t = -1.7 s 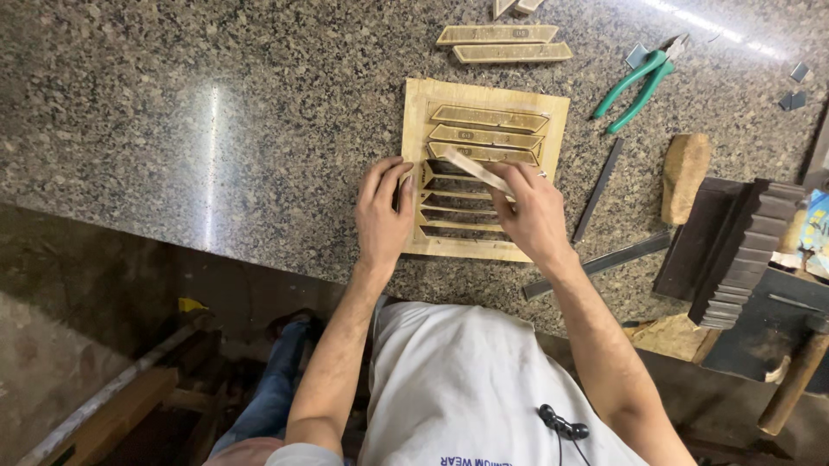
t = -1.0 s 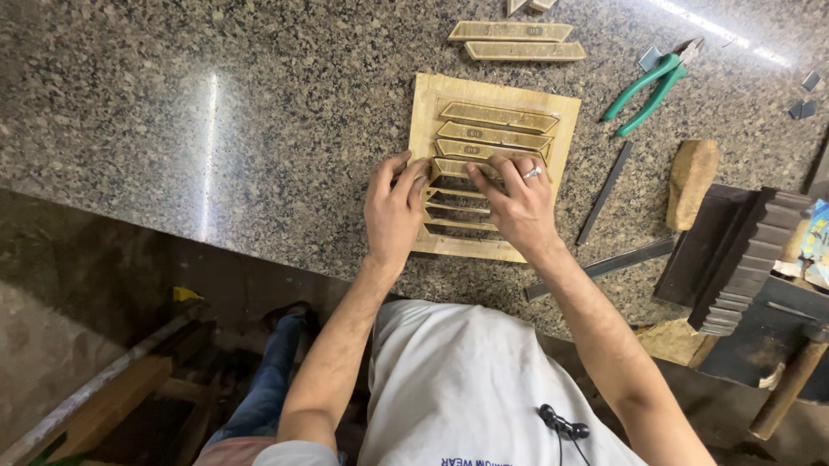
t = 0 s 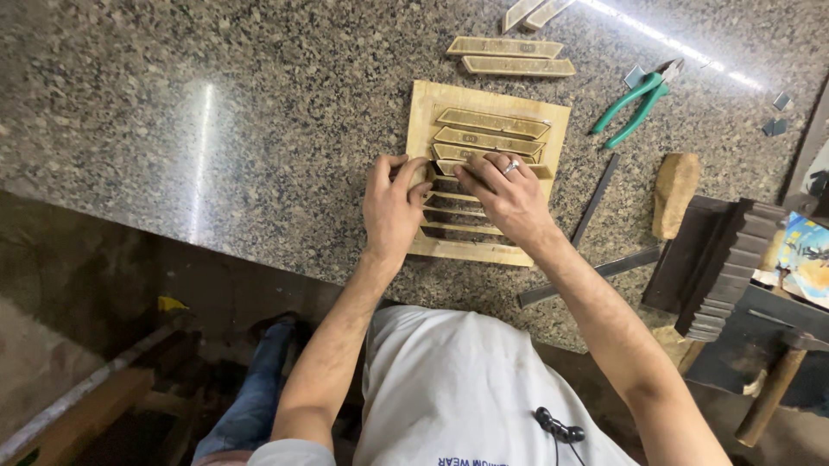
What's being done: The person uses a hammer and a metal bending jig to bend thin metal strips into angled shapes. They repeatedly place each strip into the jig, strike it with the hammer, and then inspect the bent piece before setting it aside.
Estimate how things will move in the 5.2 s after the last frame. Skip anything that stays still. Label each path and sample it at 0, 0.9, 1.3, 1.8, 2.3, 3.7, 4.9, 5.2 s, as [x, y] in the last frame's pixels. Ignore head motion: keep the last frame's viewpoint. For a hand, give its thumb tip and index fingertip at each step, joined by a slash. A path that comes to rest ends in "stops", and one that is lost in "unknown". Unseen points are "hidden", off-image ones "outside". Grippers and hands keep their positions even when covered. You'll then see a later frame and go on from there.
angled wooden slat: [490, 170] [481, 164] [478, 166] [487, 182] [505, 195] [502, 192] [497, 195] [496, 196]
wooden mallet block: [675, 194] [675, 194] [675, 194] [675, 194] [675, 194] [591, 229] [554, 210] [544, 205]
left hand: [425, 185]/[423, 159] [420, 178]/[419, 151] [417, 178]/[420, 152] [442, 175]/[424, 166] [443, 175]/[430, 162] [444, 172]/[433, 160] stops
right hand: [480, 190]/[460, 165] [474, 189]/[451, 160] [471, 197]/[448, 163] [466, 193]/[454, 174] [620, 203]/[647, 175] [565, 264]/[605, 253] [539, 258]/[564, 221] [546, 242]/[559, 203]

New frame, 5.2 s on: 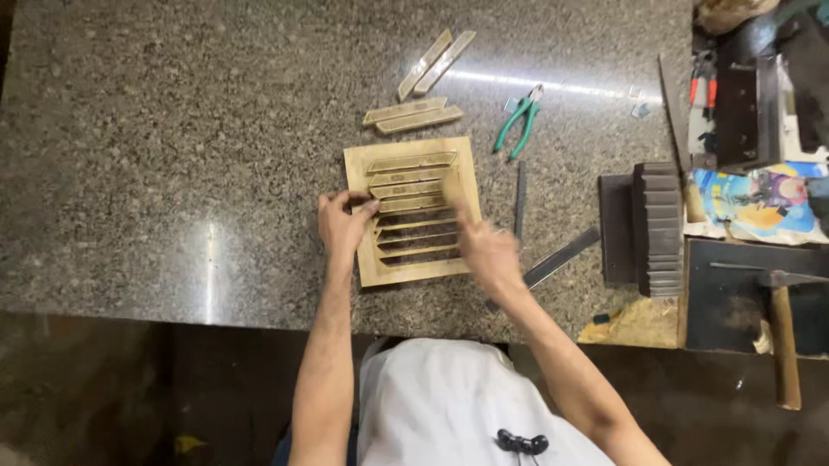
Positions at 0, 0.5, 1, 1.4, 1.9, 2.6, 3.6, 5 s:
wooden mallet block: [457, 201] [472, 197] [375, 209] [521, 198] [569, 188] stops
left hand: [374, 202]/[361, 198] [373, 202]/[363, 197] [346, 199]/[348, 195] [363, 208]/[353, 196] [380, 211]/[367, 193] [427, 262]/[413, 235] [439, 240]/[428, 223] [390, 104]/[365, 70]
right hand: [476, 233]/[468, 195] [462, 224]/[475, 193] [388, 243]/[379, 203] [529, 200]/[540, 186] [565, 255]/[574, 241] [630, 257]/[675, 233] [587, 323]/[589, 306] [572, 320]/[574, 315]

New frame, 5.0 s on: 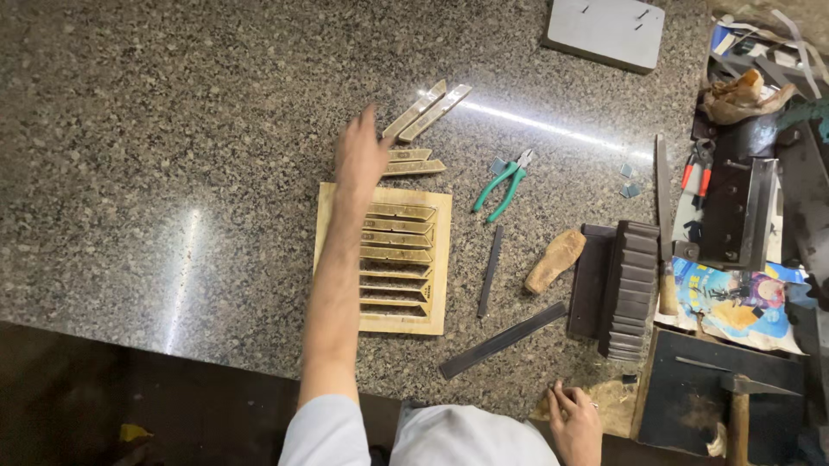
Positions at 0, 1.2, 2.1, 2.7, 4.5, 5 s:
angled wooden slat: [414, 110] [395, 136] [396, 136] [560, 293] hidden hidden
angled wooden slat: [435, 113] [413, 147] [412, 125] stops
left hand: [392, 142]/[371, 106] [357, 150]/[355, 123] [350, 149]/[362, 131] [526, 295]/[540, 284] unknown
right hand: [550, 393]/[553, 388] [553, 399]/[560, 386] [551, 400]/[557, 386] [686, 438]/[703, 432] outside outside

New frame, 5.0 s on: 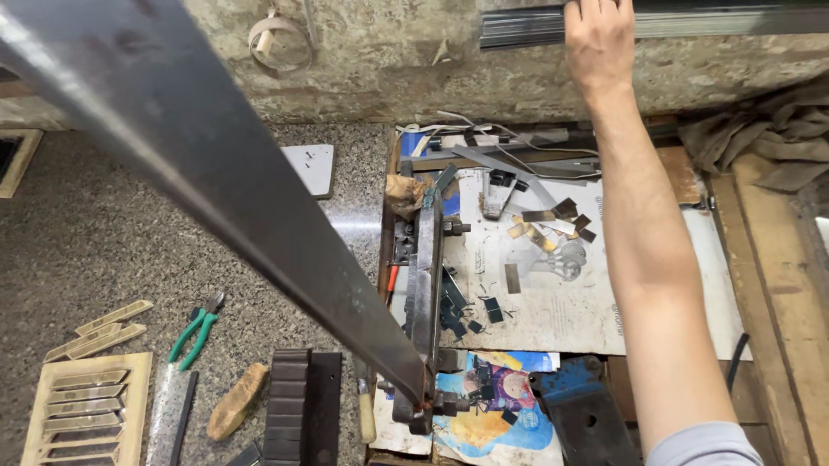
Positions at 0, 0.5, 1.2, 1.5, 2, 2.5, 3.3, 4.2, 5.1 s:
long blue steel strip: hidden [653, 232] outside outside outside outside [280, 383] [288, 363] [292, 293]
long dark bench shear lever: [220, 175] [220, 175] [220, 175] [220, 175] [220, 175] [220, 175] [220, 175] [220, 175] outside
right hand: [584, 19]/[580, 16] [577, 260]/[565, 246] outside outside outside/[393, 460] outside [450, 401]/[461, 392] [468, 378]/[481, 358] outside

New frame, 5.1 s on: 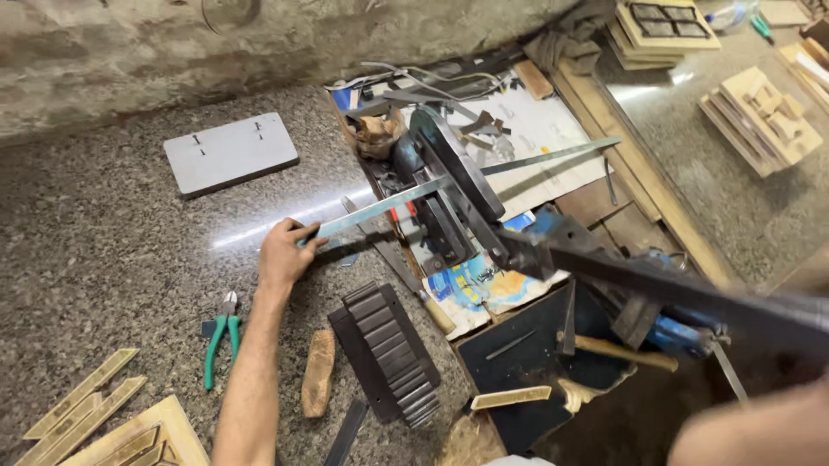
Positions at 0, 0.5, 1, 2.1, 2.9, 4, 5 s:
angled wooden slat: [510, 397] [510, 397] [510, 397] [510, 397] [542, 392] [553, 382] [553, 382]
long blue steel strip: [356, 217] [347, 244] [399, 374] outside outside [566, 448] [526, 461]
long dark bench shear lever: [686, 295] [686, 177] [569, 151] hidden hidden hidden hidden
left hand: [322, 238]/[313, 223] [312, 283]/[300, 263] [347, 452]/[335, 446] [610, 458]/[587, 442] [560, 461]/[538, 449] [565, 456]/[574, 432] [556, 435]/[559, 410]
right hand: [704, 179]/[699, 171] [685, 143]/[684, 127] [583, 171]/[579, 148] [605, 386]/[590, 371] [570, 422]/[556, 399] [596, 403]/[588, 373] [588, 393]/[576, 388]

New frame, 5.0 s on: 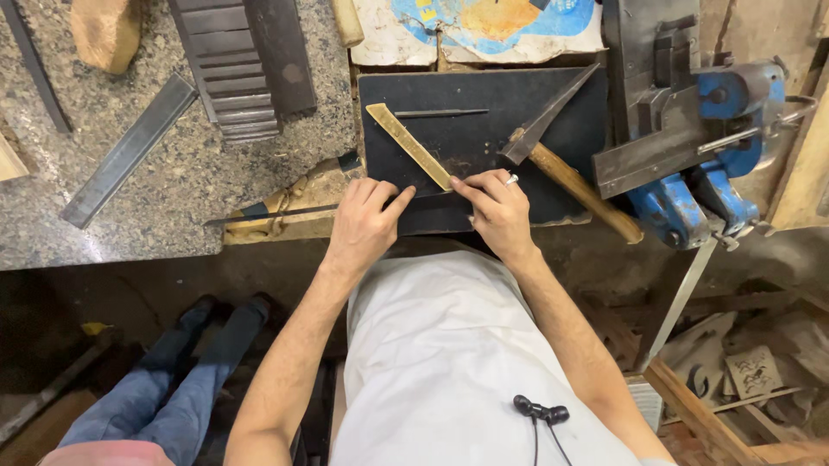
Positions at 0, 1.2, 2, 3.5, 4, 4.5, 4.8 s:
long blue steel strip: [334, 208] [506, 159] [587, 86] [357, 266] [147, 227] [62, 276] [144, 242]
steel lever of blue bending jig: [676, 304] [676, 304] [646, 289] [684, 372] stops
left hand: [393, 208]/[413, 186] [564, 149]/[585, 135] [662, 38]/[686, 22] [390, 228]/[408, 210] [190, 204]/[199, 174] [165, 228]/[173, 208] [275, 291]/[289, 287]
right hand: [472, 196]/[455, 178] [672, 305]/[738, 287] [672, 353]/[683, 352] outside outside [166, 425]/[155, 322] [359, 254]/[372, 275]

